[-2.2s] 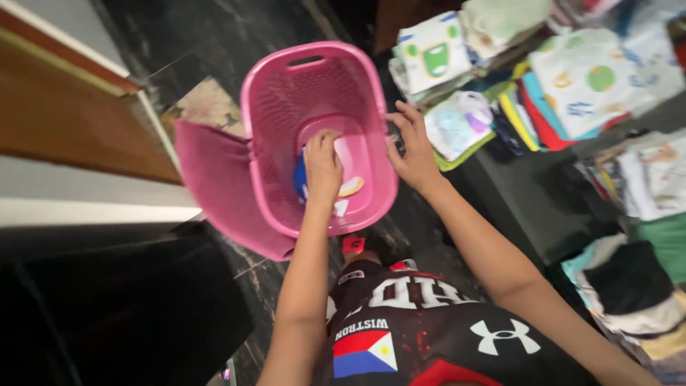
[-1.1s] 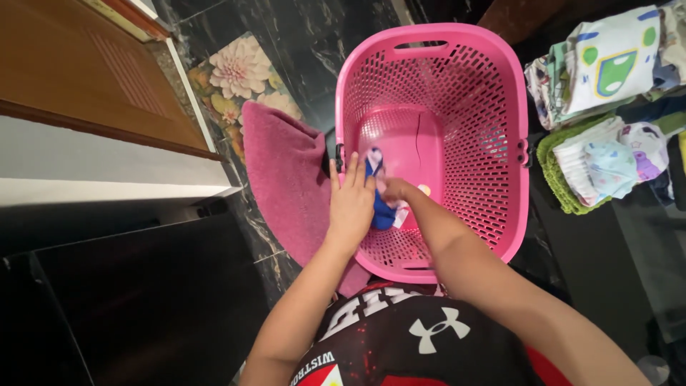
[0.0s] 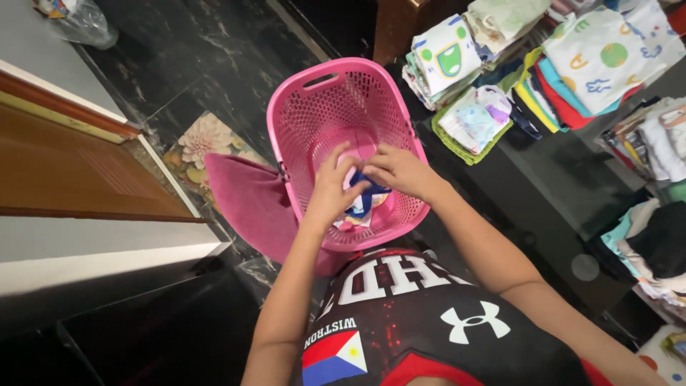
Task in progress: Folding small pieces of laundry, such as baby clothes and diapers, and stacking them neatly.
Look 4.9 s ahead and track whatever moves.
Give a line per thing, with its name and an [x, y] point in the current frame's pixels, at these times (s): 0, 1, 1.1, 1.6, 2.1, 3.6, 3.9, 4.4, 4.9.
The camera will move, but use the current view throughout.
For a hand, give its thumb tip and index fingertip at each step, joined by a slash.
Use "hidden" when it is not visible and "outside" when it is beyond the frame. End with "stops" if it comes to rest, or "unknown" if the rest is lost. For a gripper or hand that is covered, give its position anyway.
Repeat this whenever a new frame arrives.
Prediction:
salmon pink cloth: hidden [521, 196] [547, 208] [637, 192] [621, 201] [540, 215] [534, 215] [544, 200] [512, 193]
left hand: [368, 188]/[358, 164] [442, 180]/[441, 178] [456, 181]/[459, 186] [484, 137]/[527, 173] [490, 149]/[490, 130] [447, 191]/[443, 184] [450, 187]/[448, 168] [458, 193]/[446, 180] [452, 196]/[444, 182]
right hand: [367, 174]/[365, 168] [487, 193]/[489, 161] [528, 202]/[518, 180] [596, 214]/[579, 194] [594, 230]/[590, 222] [520, 258]/[518, 257] [509, 253]/[530, 257] [522, 226]/[534, 222] [467, 219]/[469, 204]

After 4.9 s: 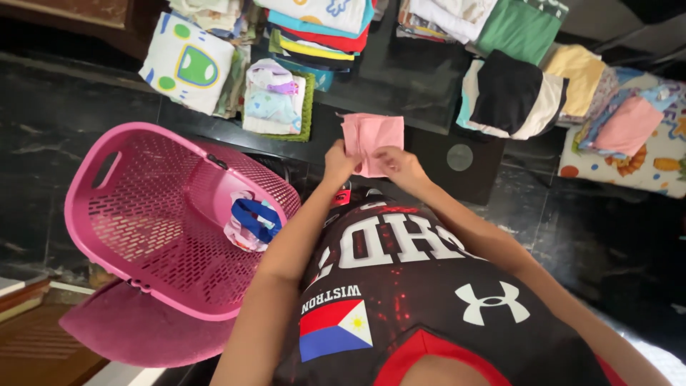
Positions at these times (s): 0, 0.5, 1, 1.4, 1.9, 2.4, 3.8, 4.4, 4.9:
salmon pink cloth: [374, 142] [378, 140] [356, 149] [294, 160] [256, 163] [257, 160] [295, 131] [292, 100] [292, 100]
left hand: [360, 155]/[347, 147] [352, 152]/[347, 147] [345, 149]/[346, 144] [274, 164]/[263, 143] [234, 176]/[229, 160] [241, 176]/[230, 156] [293, 146]/[271, 128] [290, 147]/[270, 129] [220, 223]/[205, 201]
right hand: [381, 170]/[373, 155] [372, 170]/[371, 158] [357, 162]/[349, 155] [290, 96]/[310, 68] [294, 119]/[307, 56] [300, 110]/[305, 70] [308, 114]/[314, 66] [303, 118]/[296, 80] [269, 132]/[255, 110]

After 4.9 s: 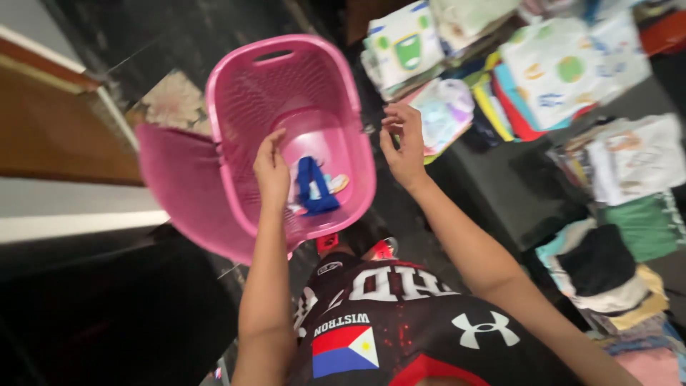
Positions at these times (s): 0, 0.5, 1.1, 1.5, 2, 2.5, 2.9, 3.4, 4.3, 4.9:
light pink printed underwear: [293, 202] [293, 202] [263, 156] [243, 153] [97, 167] [347, 237] [560, 292] [622, 334] [638, 318] [619, 305]
left hand: [276, 157]/[282, 132] [273, 182]/[269, 169] [267, 181]/[257, 161] [276, 192]/[260, 165] [271, 170]/[264, 148] [374, 168]/[369, 146] [479, 217]/[481, 210] [505, 236]/[506, 232] [490, 181]/[486, 192] [498, 217]/[491, 218]
right hand: [383, 131]/[393, 109] [307, 142]/[309, 128] [297, 200]/[288, 183] [288, 183]/[294, 184] [290, 152]/[284, 143] [369, 189]/[390, 165] [478, 226]/[476, 215] [529, 248]/[550, 235] [479, 279]/[473, 263] [546, 268]/[546, 258]

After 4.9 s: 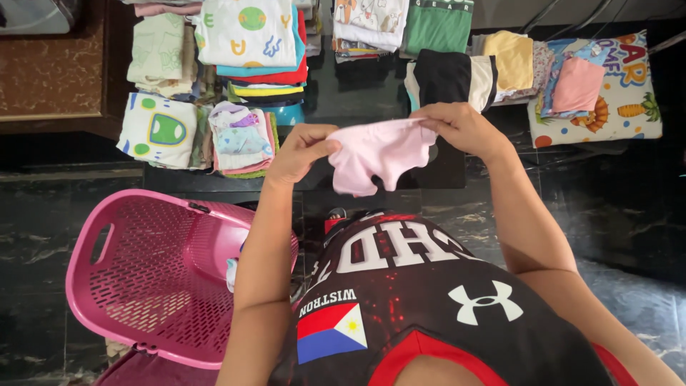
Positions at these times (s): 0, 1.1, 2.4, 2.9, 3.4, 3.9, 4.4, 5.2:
light pink printed underwear: [379, 152] [394, 141] [347, 153] [347, 152] [349, 164] [346, 174] [365, 165] [400, 167]
left hand: [339, 145]/[341, 149] [342, 115]/[344, 108] [320, 172]/[314, 169] [321, 170]/[315, 175] [321, 169]/[315, 173] [331, 177]/[321, 173] [346, 158]/[337, 156] [392, 178]/[388, 177]
right hand: [422, 126]/[414, 120] [449, 139]/[450, 126] [358, 186]/[353, 166] [372, 169]/[369, 164] [345, 146]/[337, 136] [354, 181]/[349, 171] [380, 170]/[391, 160] [400, 168]/[408, 160]

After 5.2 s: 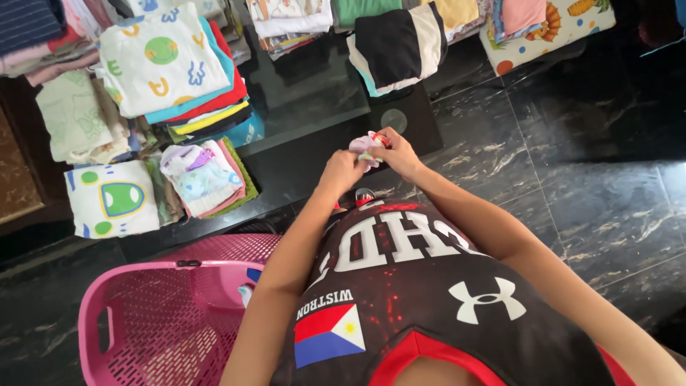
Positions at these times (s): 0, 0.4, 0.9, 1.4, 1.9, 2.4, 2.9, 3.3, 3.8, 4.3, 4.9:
light pink printed underwear: [369, 149] [369, 151] [357, 154] [379, 141] [409, 138] [392, 122] [373, 142] [350, 137] [279, 149] [211, 142] [212, 140]
left hand: [364, 162]/[360, 162] [363, 162]/[352, 156] [353, 160]/[353, 149] [385, 144]/[390, 119] [389, 156]/[404, 135] [371, 144]/[371, 141] [344, 134]/[346, 146] [313, 130]/[323, 138] [219, 171]/[225, 164] [174, 194]/[155, 190] [196, 182]/[146, 168]
right hand: [369, 151]/[375, 139] [372, 156]/[378, 136] [377, 165]/[365, 153] [399, 161]/[390, 141] [425, 131]/[426, 116] [380, 152]/[385, 114] [380, 155]/[362, 145] [349, 117]/[319, 138] [229, 174]/[228, 172] [177, 187]/[167, 157] [171, 181]/[138, 161]

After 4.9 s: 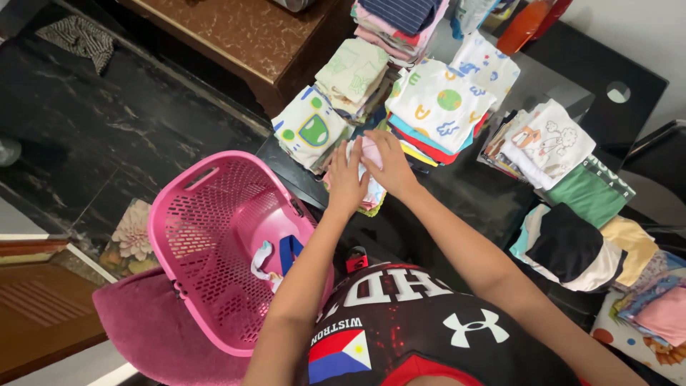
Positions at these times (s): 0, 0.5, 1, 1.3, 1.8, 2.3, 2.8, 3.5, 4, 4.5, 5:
dark blue garment: [289, 252] [289, 252] [289, 252] [289, 252] [289, 252] [285, 275] [235, 254] [244, 217] stops
bunch of small white baby socks: [266, 266] [266, 266] [266, 266] [266, 266] [266, 266] [266, 266] [266, 266] [295, 280] [284, 271] [230, 265] [369, 257]
left hand: [368, 175]/[358, 139] [361, 181]/[352, 141] [350, 191]/[330, 162] [268, 247]/[260, 220] [233, 290]/[226, 273] [212, 297]/[208, 279] [209, 299]/[207, 284] [221, 294]/[217, 278] [217, 284]/[212, 269] [215, 287]/[196, 266] [337, 271]/[333, 242]
right hand: [364, 161]/[367, 133] [360, 177]/[365, 140] [353, 187]/[348, 160] [306, 214]/[289, 194] [259, 253]/[254, 243] [282, 268]/[261, 268] [234, 231]/[234, 232] [271, 304]/[272, 293] [270, 290]/[263, 282] [240, 276]/[222, 266] [372, 281]/[364, 247]

